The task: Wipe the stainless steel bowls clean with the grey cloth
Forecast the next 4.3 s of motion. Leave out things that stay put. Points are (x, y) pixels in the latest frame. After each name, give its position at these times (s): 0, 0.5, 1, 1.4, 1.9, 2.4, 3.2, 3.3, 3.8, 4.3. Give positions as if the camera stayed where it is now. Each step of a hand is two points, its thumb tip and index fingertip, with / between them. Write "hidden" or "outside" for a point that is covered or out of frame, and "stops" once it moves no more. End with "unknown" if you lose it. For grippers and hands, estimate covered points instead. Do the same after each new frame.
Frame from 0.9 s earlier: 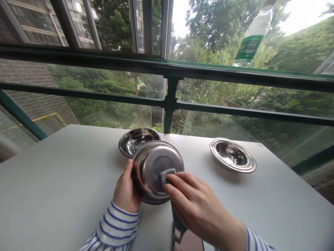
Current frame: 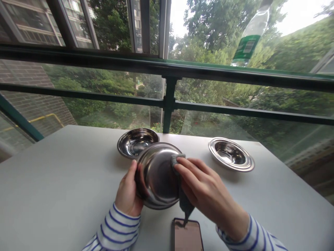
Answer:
deep stainless steel bowl: (160, 176) (157, 173) (163, 176) (164, 174) (165, 173) (168, 174) (165, 178) (164, 177) (153, 166) (154, 169)
grey cloth: (182, 187) (178, 191) (176, 195) (163, 202) (160, 202) (161, 209) (177, 189) (179, 184) (188, 178) (176, 162)
left hand: (138, 160)/(146, 158) (136, 161)/(144, 158) (142, 162)/(148, 161) (142, 161)/(150, 162) (143, 161)/(149, 166) (146, 162)/(152, 167) (146, 163)/(151, 165) (144, 163)/(148, 163) (127, 158)/(135, 152) (132, 159)/(140, 155)
right hand: (182, 181)/(172, 170) (180, 181)/(171, 171) (175, 184)/(164, 172) (162, 198)/(152, 189) (159, 199)/(148, 191) (157, 198)/(147, 189) (175, 172)/(166, 161) (179, 167)/(170, 155) (188, 159)/(182, 154) (177, 175)/(170, 156)

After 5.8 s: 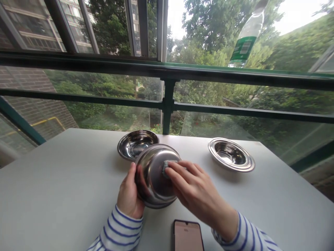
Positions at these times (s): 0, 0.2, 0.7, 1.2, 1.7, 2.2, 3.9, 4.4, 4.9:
deep stainless steel bowl: (159, 176) (159, 176) (164, 180) (164, 179) (164, 174) (165, 175) (167, 182) (163, 176) (149, 168)
grey cloth: (168, 169) (162, 177) (175, 166) (171, 170) (161, 175) (171, 166) (174, 160) (183, 153) (175, 167)
left hand: (139, 164)/(146, 162) (138, 164)/(146, 162) (145, 165)/(150, 165) (145, 164)/(152, 164) (144, 165)/(155, 167) (136, 172)/(158, 183) (150, 172)/(154, 180) (139, 163)/(149, 158) (126, 164)/(132, 158)
right hand: (170, 186)/(162, 175) (169, 190)/(160, 181) (175, 179)/(167, 167) (173, 184)/(162, 172) (168, 194)/(157, 181) (168, 188)/(159, 173) (182, 169)/(171, 155) (188, 156)/(179, 147) (178, 173)/(174, 148)

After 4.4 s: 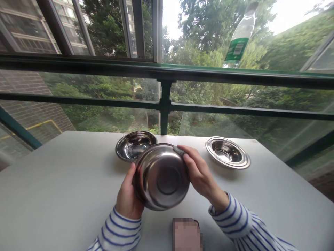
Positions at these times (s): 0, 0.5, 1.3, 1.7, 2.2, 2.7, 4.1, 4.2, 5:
deep stainless steel bowl: (162, 176) (147, 169) (150, 169) (153, 169) (153, 170) (154, 173) (150, 170) (150, 170) (158, 176)
grey cloth: (181, 153) (172, 167) (158, 175) (159, 179) (164, 172) (167, 168) (169, 169) (167, 174) (169, 164)
left hand: (137, 164)/(148, 159) (124, 165)/(130, 159) (127, 167)/(138, 158) (129, 167)/(139, 158) (130, 165)/(139, 157) (132, 166)/(140, 160) (125, 165)/(133, 159) (125, 165)/(134, 159) (137, 166)/(147, 161)
right hand: (185, 156)/(177, 147) (176, 172)/(172, 148) (158, 198)/(144, 190) (161, 200)/(147, 195) (172, 189)/(162, 180) (174, 185)/(164, 170) (174, 183)/(167, 170) (173, 184)/(165, 172) (174, 180)/(166, 162)

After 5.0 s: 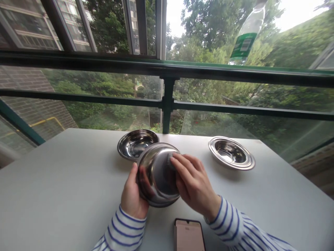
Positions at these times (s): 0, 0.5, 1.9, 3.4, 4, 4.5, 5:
deep stainless steel bowl: (160, 175) (163, 177) (166, 176) (167, 180) (160, 171) (150, 166) (150, 165)
grey cloth: (172, 163) (174, 158) (173, 159) (166, 166) (186, 160) (175, 165) (163, 169)
left hand: (140, 164)/(149, 160) (144, 164)/(152, 160) (148, 167)/(159, 163) (149, 168)/(160, 177) (135, 161)/(144, 155) (126, 162)/(132, 153) (127, 163)/(137, 153)
right hand: (177, 179)/(169, 161) (178, 174)/(169, 155) (180, 170)/(169, 153) (173, 178)/(163, 163) (187, 155)/(178, 142) (179, 168)/(174, 147) (170, 185)/(157, 175)

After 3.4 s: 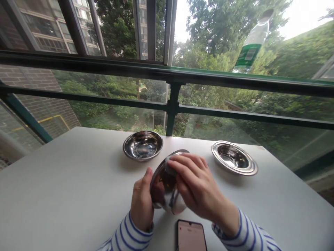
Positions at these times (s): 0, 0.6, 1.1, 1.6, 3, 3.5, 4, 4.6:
deep stainless steel bowl: (170, 181) (163, 173) (153, 167) (153, 166) hidden (169, 179) (163, 176) (162, 176)
grey cloth: (171, 167) (189, 162) (178, 167) (167, 170) (172, 166) (178, 157) (177, 158) (164, 170)
left hand: (154, 168)/(163, 178) (139, 162)/(148, 156) (130, 162)/(136, 154) (131, 163)/(141, 154) unknown
right hand: (177, 179)/(168, 164) (190, 157)/(182, 144) (182, 170)/(178, 149) (173, 186)/(161, 176) (176, 184)/(167, 167) (179, 176)/(171, 159) (179, 174)/(171, 158) (168, 191)/(157, 175)

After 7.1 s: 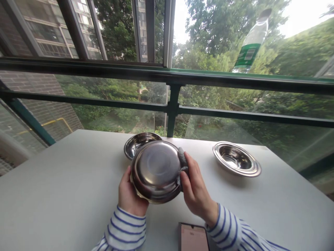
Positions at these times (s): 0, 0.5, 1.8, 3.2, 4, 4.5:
deep stainless steel bowl: (158, 172) (162, 170) (174, 175) (187, 184) stops
grey cloth: (183, 166) (167, 187) (205, 179) (203, 162) (192, 152) (193, 149)
left hand: (135, 166)/(143, 158) (139, 166)/(152, 159) (168, 171)/(170, 178) (202, 167)/(200, 159) (188, 149)/(188, 146) (189, 151)/(188, 145)
right hand: (183, 175)/(185, 153) (160, 211)/(144, 206) (207, 169)/(204, 156) (217, 153)/(209, 143) (203, 145)/(196, 145) (207, 143)/(199, 139)

